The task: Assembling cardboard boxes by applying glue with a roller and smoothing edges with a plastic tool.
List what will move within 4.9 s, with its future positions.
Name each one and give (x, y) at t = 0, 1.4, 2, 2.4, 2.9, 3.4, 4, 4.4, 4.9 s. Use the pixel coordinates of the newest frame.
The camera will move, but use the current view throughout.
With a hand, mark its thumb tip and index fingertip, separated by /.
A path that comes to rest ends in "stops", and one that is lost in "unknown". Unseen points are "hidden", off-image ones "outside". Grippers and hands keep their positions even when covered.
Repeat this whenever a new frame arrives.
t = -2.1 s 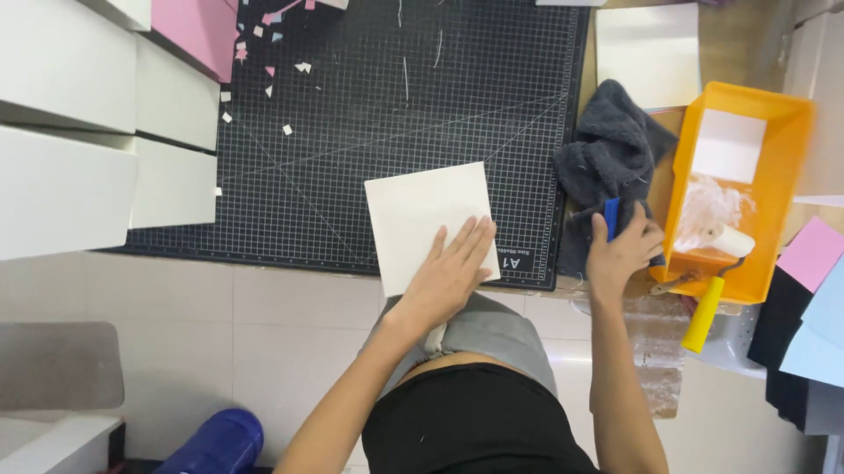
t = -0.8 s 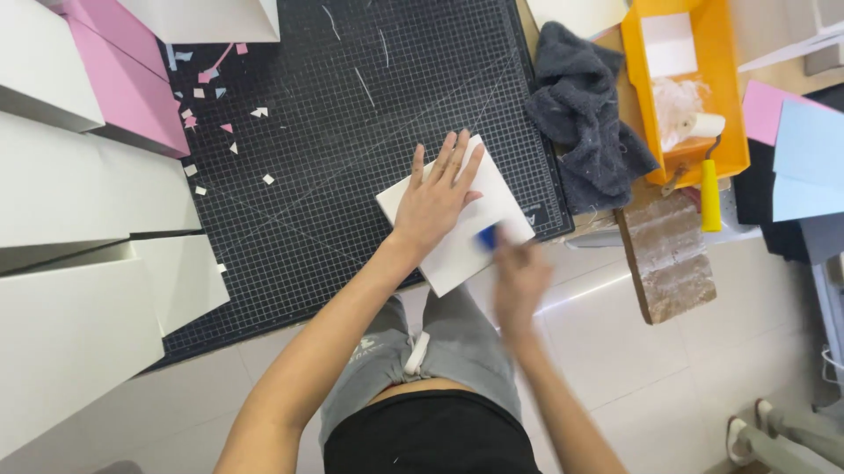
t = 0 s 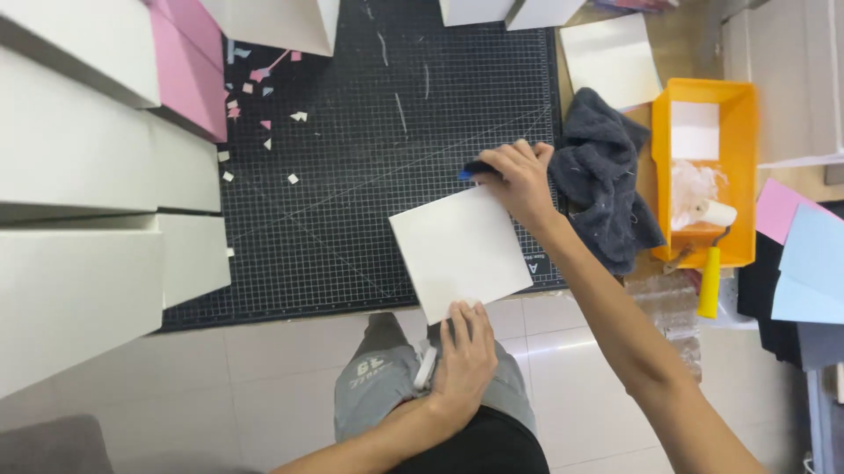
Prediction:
shallow white square cardboard box: (460, 253) (459, 244) (459, 242) (441, 238) stops
blue plastic scraper: (476, 170) (501, 165) (482, 166) (456, 167) (421, 217) (455, 267) (489, 268) (525, 258) (521, 260)
left hand: (476, 330)/(478, 302) (443, 322)/(445, 284) (447, 334)/(443, 280) (442, 339)/(436, 281) (431, 341)/(423, 293) (429, 341)/(424, 287) (418, 343)/(424, 287) (473, 212)/(476, 175) (488, 204)/(490, 155)
right hand: (475, 174)/(480, 164) (487, 183)/(489, 150) (477, 171)/(479, 149) (463, 181)/(444, 149) (435, 220)/(424, 199) (470, 273)/(461, 251) (494, 288)/(484, 259) (525, 259)/(537, 236) (511, 264)/(517, 246)

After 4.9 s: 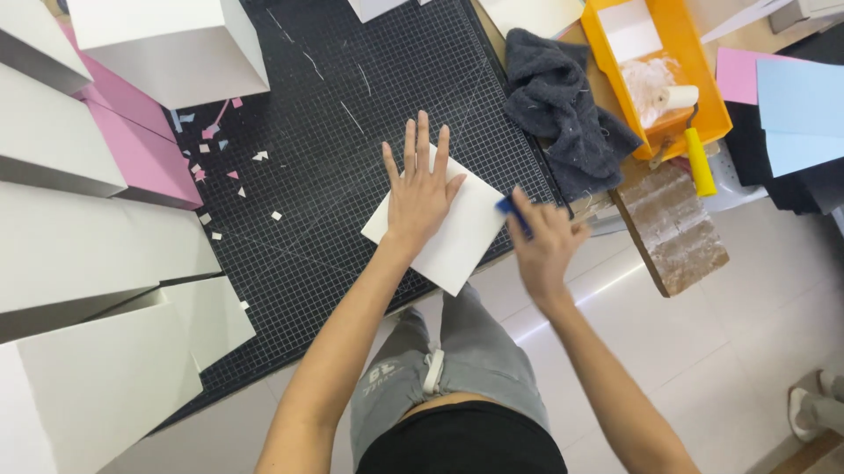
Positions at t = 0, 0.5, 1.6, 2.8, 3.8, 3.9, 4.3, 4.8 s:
blue plastic scraper: (514, 213) (454, 274) (470, 200) (410, 246) (400, 221) (446, 257) (455, 259) (439, 244)
left hand: (463, 174)/(447, 127) (464, 173)/(447, 126) (387, 243)/(327, 201) (386, 245)/(326, 219) (383, 243)/(331, 222) (384, 243)/(333, 222) (391, 242)/(336, 225) (386, 243)/(329, 233)
right hand: (506, 221)/(505, 201) (463, 273)/(452, 258) (471, 206)/(476, 182) (434, 246)/(410, 227) (411, 227)/(399, 228) (448, 255)/(438, 259) (454, 252)/(444, 258) (439, 237)/(432, 240)

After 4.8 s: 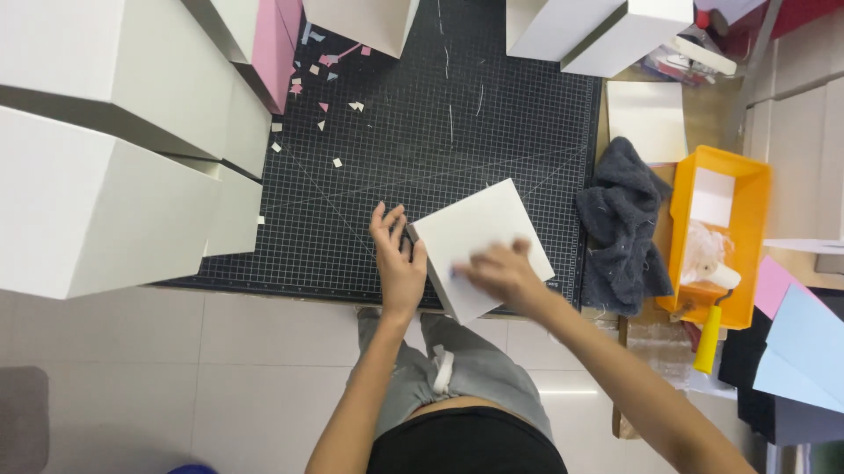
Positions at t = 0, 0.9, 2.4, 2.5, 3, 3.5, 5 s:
blue plastic scraper: (463, 271) (502, 189) (529, 222) (523, 210) (493, 215) (459, 211) (477, 293)
left hand: (421, 243)/(380, 204) (479, 224)/(445, 196) (533, 336)/(542, 281) (533, 341)/(544, 278) (524, 349)/(537, 284) (521, 352)/(531, 298) (494, 209)/(531, 185)
right hand: (467, 265)/(460, 264) (509, 202)/(499, 193) (525, 231)/(508, 218) (520, 218)/(501, 209) (486, 230)/(473, 213) (460, 231)/(437, 222) (483, 294)/(492, 276)

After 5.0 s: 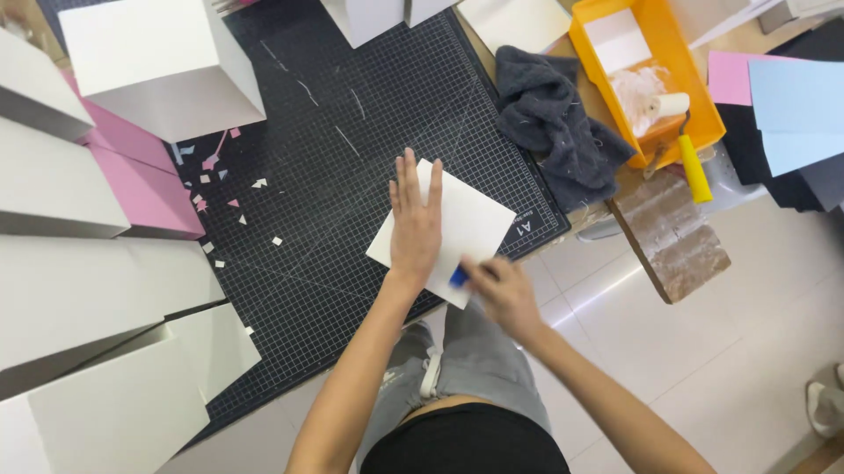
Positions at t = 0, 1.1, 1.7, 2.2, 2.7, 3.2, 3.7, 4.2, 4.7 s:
blue plastic scraper: (466, 274) (391, 152) (404, 290) (411, 246) (419, 199) (427, 209) stops
left hand: (426, 199)/(439, 159) (488, 241)/(480, 208) (516, 251)/(510, 225) (514, 257)/(510, 229) (360, 262)/(360, 260) (368, 257)/(367, 256) (397, 266)/(396, 265) (428, 282)/(427, 280) (452, 298)/(453, 295)
right hand: (471, 271)/(467, 251) (393, 165)/(375, 139) (408, 282)/(381, 288) (403, 289)/(378, 304) (414, 185)/(385, 177) (426, 200)/(401, 189) stops

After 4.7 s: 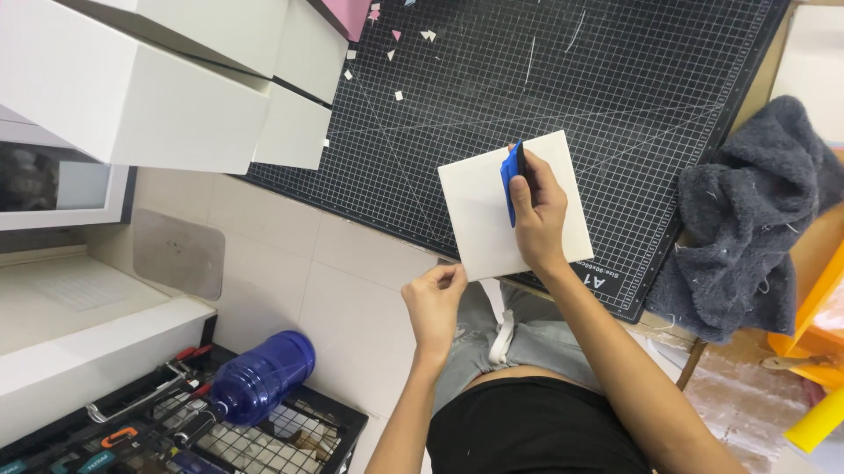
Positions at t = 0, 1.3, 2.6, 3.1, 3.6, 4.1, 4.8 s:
shallow white square cardboard box: (514, 207) (526, 203) (540, 206) (541, 208) (545, 207) (549, 209) (552, 210)
blue plastic scraper: (513, 178) (620, 200) (552, 170) (540, 170) stops
left hand: (463, 269)/(467, 268) (457, 228)/(457, 227) (460, 180)/(460, 176) (458, 186)/(461, 181) (468, 201)/(470, 199) (478, 226)/(482, 226) (492, 259)/(494, 259)
right hand: (519, 172)/(516, 145) (598, 197)/(596, 201) (532, 153)/(522, 149) (521, 157)/(510, 155) (522, 157)/(509, 155) (522, 160)/(512, 156) (525, 162)/(514, 160)

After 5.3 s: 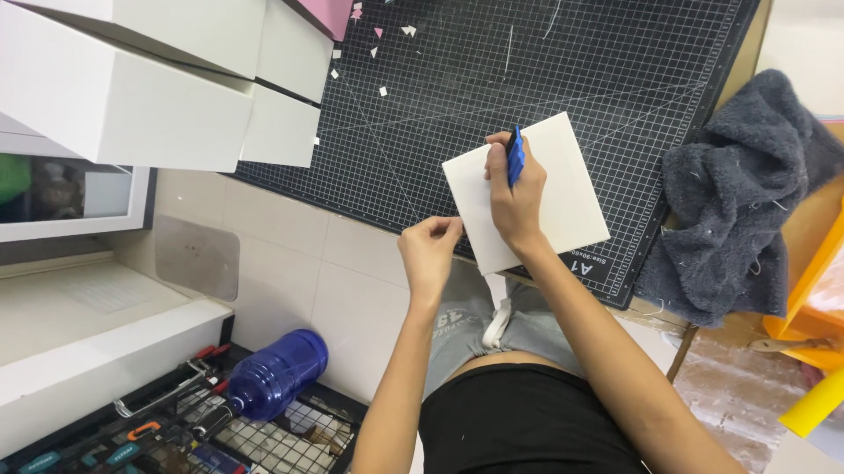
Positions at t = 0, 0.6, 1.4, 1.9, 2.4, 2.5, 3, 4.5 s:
blue plastic scraper: (516, 157) (511, 154) (512, 152) (520, 157) (520, 154) (519, 155) (519, 152) (622, 225)
left hand: (460, 223)/(461, 219) (469, 240)/(469, 238) (477, 266)/(479, 266) (486, 290)/(487, 290) (478, 266)/(480, 263) (480, 269)/(481, 265) (481, 276)/(482, 272) (554, 169)/(537, 105)
right hand: (500, 144)/(488, 144) (494, 142)/(484, 143) (493, 139)/(483, 140) (502, 145)/(490, 145) (502, 144)/(491, 144) (502, 144)/(490, 144) (501, 144)/(490, 145) (606, 247)/(619, 230)

